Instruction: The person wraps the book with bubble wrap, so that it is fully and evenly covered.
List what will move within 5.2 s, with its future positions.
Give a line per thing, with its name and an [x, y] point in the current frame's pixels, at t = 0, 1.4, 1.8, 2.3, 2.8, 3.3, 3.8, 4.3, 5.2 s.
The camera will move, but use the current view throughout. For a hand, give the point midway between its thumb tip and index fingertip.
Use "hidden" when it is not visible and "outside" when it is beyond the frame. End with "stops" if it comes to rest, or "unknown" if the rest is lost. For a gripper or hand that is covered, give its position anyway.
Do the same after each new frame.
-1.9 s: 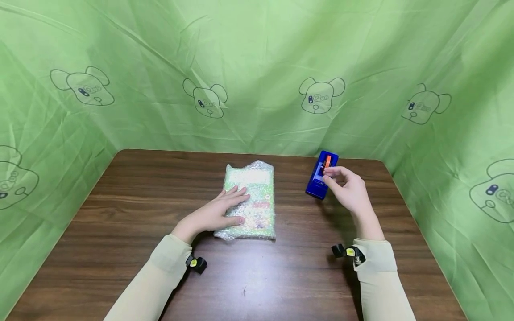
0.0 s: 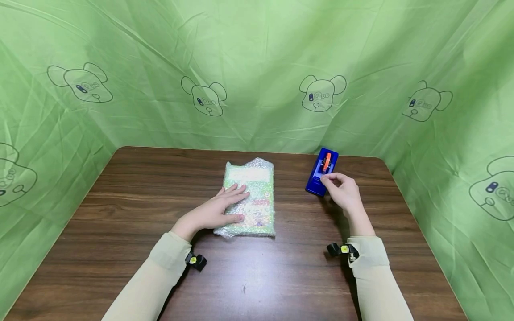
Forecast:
piece of clear tape: hidden hidden [324, 166] [321, 170] [318, 178] [316, 184] [316, 186] [317, 186] [317, 191]
right hand: [323, 178] [323, 174] [323, 174] [320, 178] [317, 186] [315, 190] [317, 191] [319, 190] [318, 196]

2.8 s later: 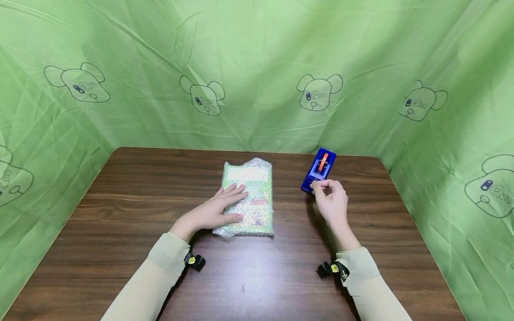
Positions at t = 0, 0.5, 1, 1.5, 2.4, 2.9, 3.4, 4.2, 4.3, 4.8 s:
piece of clear tape: [316, 177] [313, 183] [314, 185] [314, 185] [315, 190] [314, 191] [306, 190] [287, 191] [283, 192] [269, 183]
right hand: [315, 185] [313, 189] [315, 190] [317, 189] [316, 195] [315, 195] [308, 194] [287, 194] [283, 193] [268, 186]

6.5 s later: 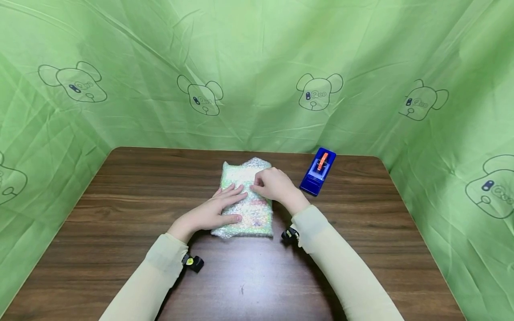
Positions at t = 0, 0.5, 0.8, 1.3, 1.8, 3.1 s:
right hand: [253, 190] [257, 191] [258, 186] [264, 186] [254, 188] [267, 201]

